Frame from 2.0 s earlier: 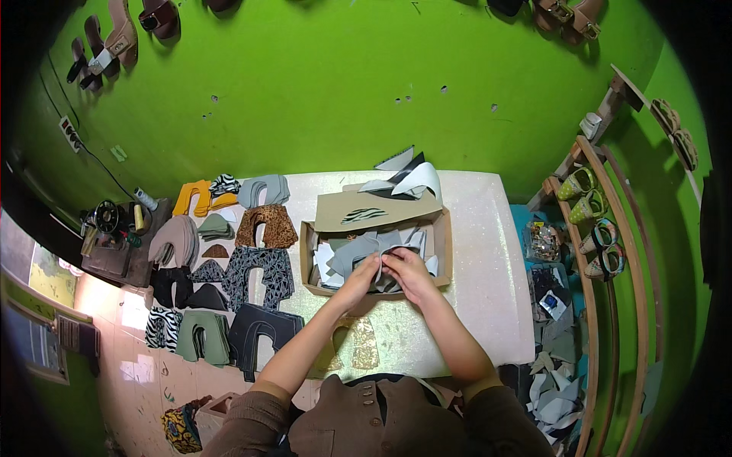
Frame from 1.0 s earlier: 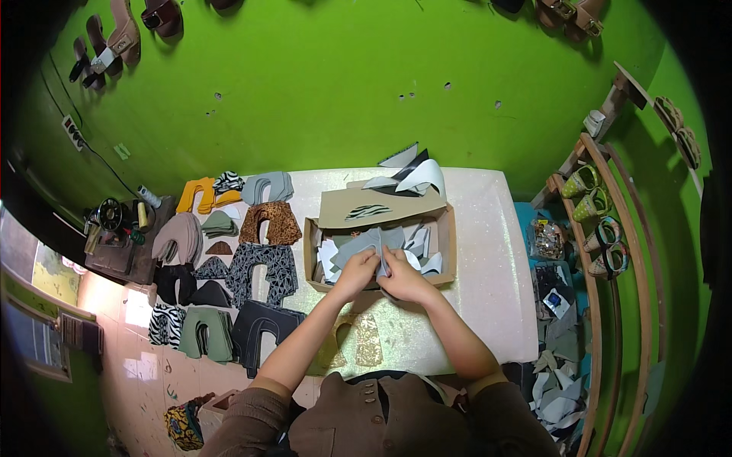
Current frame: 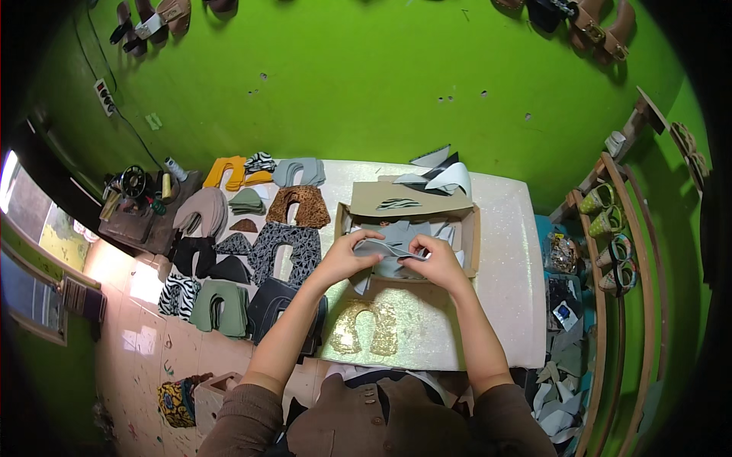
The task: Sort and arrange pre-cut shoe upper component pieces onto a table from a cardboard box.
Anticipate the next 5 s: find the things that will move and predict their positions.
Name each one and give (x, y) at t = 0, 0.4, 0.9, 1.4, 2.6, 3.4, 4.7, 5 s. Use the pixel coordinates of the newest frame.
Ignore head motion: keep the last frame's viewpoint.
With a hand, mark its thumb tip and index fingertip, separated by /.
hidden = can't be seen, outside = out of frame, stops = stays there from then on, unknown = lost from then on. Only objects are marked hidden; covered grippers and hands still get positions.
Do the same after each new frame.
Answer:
grey U-shaped shoe upper pieces: (387, 251) (337, 242) (290, 209) (299, 162) stops
grey U-shaped shoe upper pieces: (409, 232) (409, 232) (409, 232) (409, 232) (406, 231) (395, 229) (393, 238) (385, 242)
left hand: (379, 257)/(381, 237) (320, 243)/(327, 242) (268, 223)/(280, 218) (286, 173)/(291, 167) (348, 232)/(353, 224) (362, 230)/(365, 221) (369, 238)/(377, 246) (360, 250)/(372, 252)
right hand: (405, 264)/(413, 254) (357, 256)/(349, 242) (316, 222)/(312, 211) (316, 176)/(319, 166) (387, 249)/(374, 242) (408, 225)/(411, 214) (420, 260)/(405, 244) (414, 254)/(401, 245)

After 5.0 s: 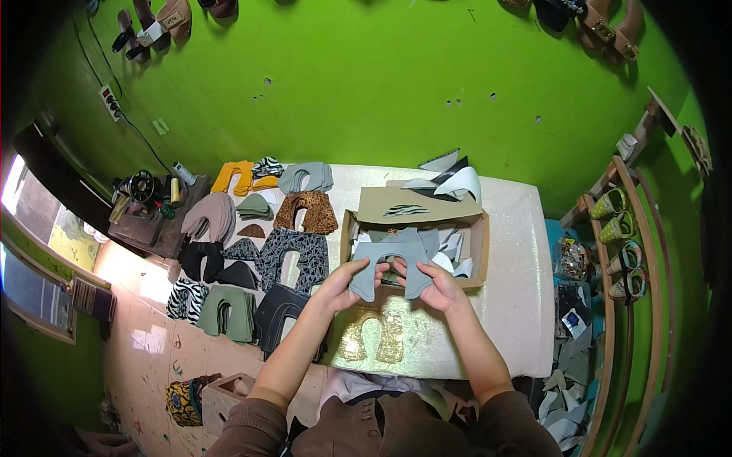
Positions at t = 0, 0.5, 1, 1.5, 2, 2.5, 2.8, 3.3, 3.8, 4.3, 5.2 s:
grey U-shaped shoe upper pieces: (389, 250) (334, 221) (304, 188) (305, 166) stops
left hand: (364, 258)/(376, 260) (312, 243)/(324, 241) (286, 202)/(293, 196) (288, 180)/(296, 175) (292, 176)/(289, 164) (307, 191)/(304, 179) (307, 193)/(307, 183) (377, 244)/(381, 232) (435, 210)/(433, 200) (443, 194)/(436, 185) (440, 175)/(436, 171)
right hand: (418, 262)/(405, 252) (366, 235)/(352, 224) (326, 201)/(322, 191) (325, 177)/(323, 167) (325, 184)/(330, 178) (318, 192)/(325, 184) (312, 194)/(315, 185) (395, 249)/(391, 240) (475, 209)/(474, 198) (465, 192)/(476, 179) (467, 169)/(465, 162)

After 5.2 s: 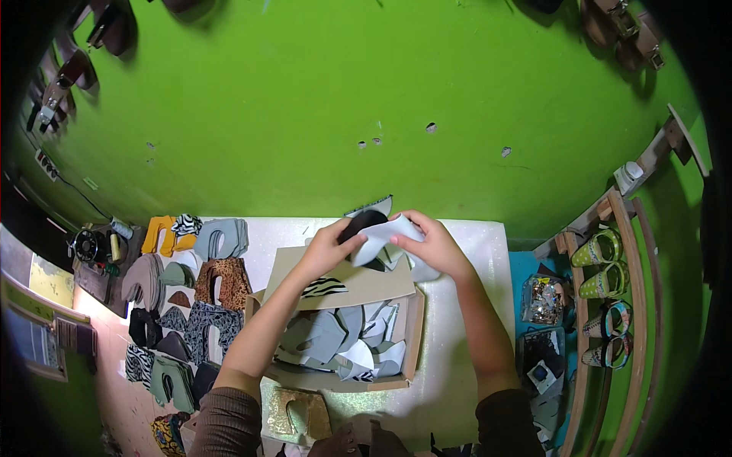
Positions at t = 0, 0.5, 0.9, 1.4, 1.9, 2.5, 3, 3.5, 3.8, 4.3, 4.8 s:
beige-pink arched upper piece with white backing: (389, 236) (365, 304) (324, 331) (298, 342) (189, 315) (138, 274) (141, 267) (142, 274) stops
black half-moon pieces: (363, 222) (325, 309) stops
left hand: (360, 240)/(358, 232) (327, 327)/(317, 300) (321, 338)/(329, 321) (275, 352)/(290, 344) (173, 324)/(185, 314) (132, 276)/(136, 266) (141, 281)/(140, 269) (159, 309)/(160, 298) (209, 344)/(215, 337) (289, 355)/(296, 347) (295, 327)/(299, 312)
right hand: (393, 238)/(393, 224) (380, 301)/(375, 291) (351, 336)/(336, 306) (323, 344)/(316, 329) (210, 326)/(208, 307) (150, 288)/(150, 275) (152, 289)/(152, 273) (165, 317)/(162, 303) (219, 349)/(220, 343) (318, 345)/(322, 332) (341, 305)/(342, 297)

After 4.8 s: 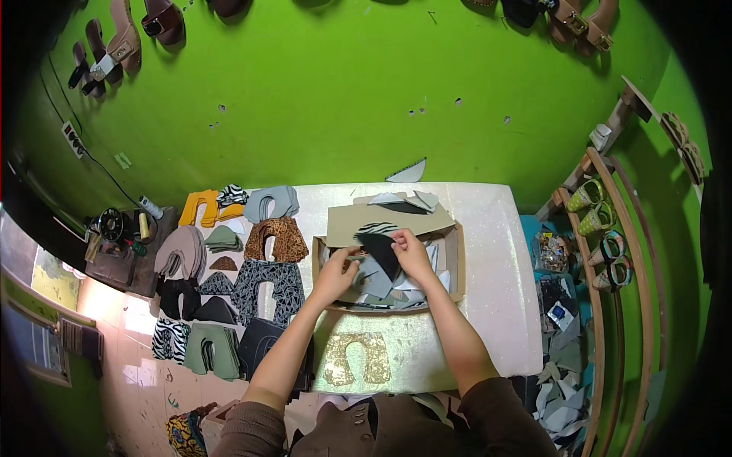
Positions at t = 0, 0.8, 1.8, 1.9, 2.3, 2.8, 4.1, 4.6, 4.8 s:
black half-moon pieces: (381, 251) (364, 226) (380, 246) (380, 250) (370, 271) (381, 302) (221, 317) (217, 308) (212, 308)
left hand: (358, 262)/(359, 251) (346, 236)/(350, 232) (356, 247)/(375, 255) (355, 251)/(374, 258) (349, 267)/(366, 271) (372, 304)/(378, 296) (215, 328)/(212, 315) (210, 319)/(209, 307) (208, 317)/(207, 309)
right hand: (393, 245)/(393, 238) (399, 212)/(402, 207) (394, 264)/(387, 252) (393, 272)/(385, 260) (382, 290)/(377, 278) (384, 319)/(384, 279) (246, 325)/(245, 312) (239, 315)/(238, 303) (236, 318)/(232, 309)

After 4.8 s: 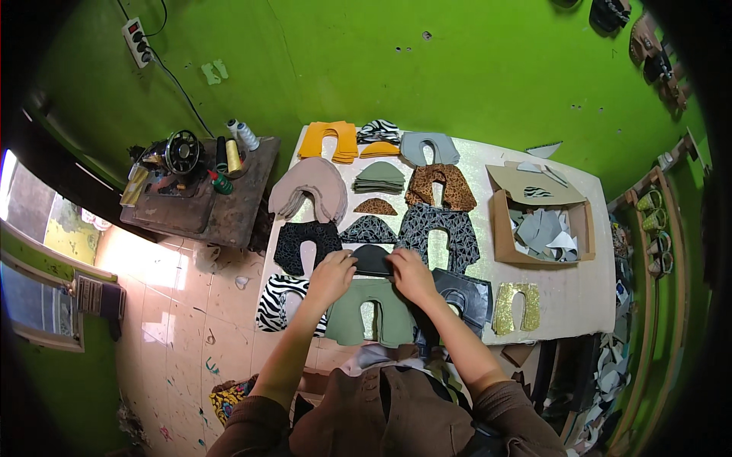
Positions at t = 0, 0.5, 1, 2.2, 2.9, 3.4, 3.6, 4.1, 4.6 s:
grey U-shaped shoe upper pieces: (539, 230) (539, 230) (539, 230) (537, 218) (535, 221) (518, 211) (520, 210) (550, 216) (548, 218)
left hand: (355, 270)/(354, 261) (371, 278)/(367, 269) (471, 291)/(471, 282) (538, 233)/(530, 226) (532, 207)/(529, 207) (519, 218)/(516, 205) (521, 223)/(513, 201) (536, 209)/(532, 198) (550, 224)/(541, 203)
right hand: (396, 270)/(391, 260) (405, 285)/(395, 275) (484, 297)/(478, 288) (551, 215)/(544, 218) (547, 232)/(545, 227) (527, 247)/(528, 232) (542, 234)/(542, 219) (573, 225)/(560, 208) (562, 228)/(552, 209)

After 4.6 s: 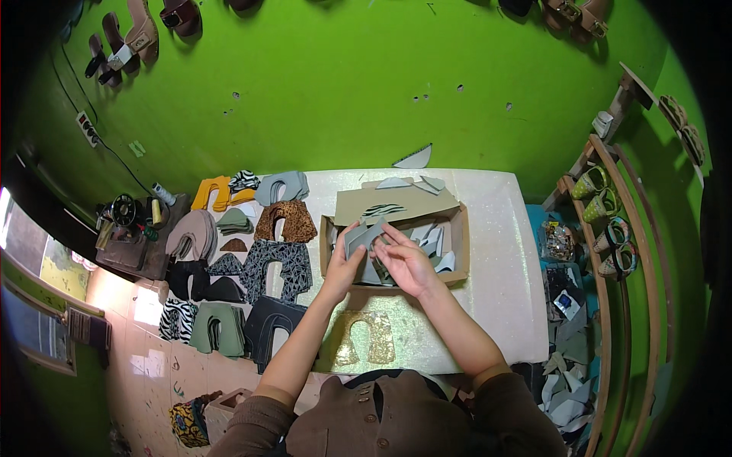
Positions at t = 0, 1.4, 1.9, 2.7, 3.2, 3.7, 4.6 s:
grey U-shaped shoe upper pieces: (363, 238) (367, 260) (366, 258) (282, 188) (280, 179) stops
left hand: (363, 244)/(357, 223) (364, 251)/(375, 262) (354, 256)/(363, 258) (261, 203)/(266, 198) (255, 187)/(254, 181) (325, 216)/(331, 209) (369, 214)/(373, 211)
right hand: (388, 247)/(382, 226) (379, 266)/(384, 256) (378, 268)/(378, 259) (308, 192)/(305, 190) (313, 183)/(323, 172) (377, 215)/(367, 200) (393, 219)/(386, 213)

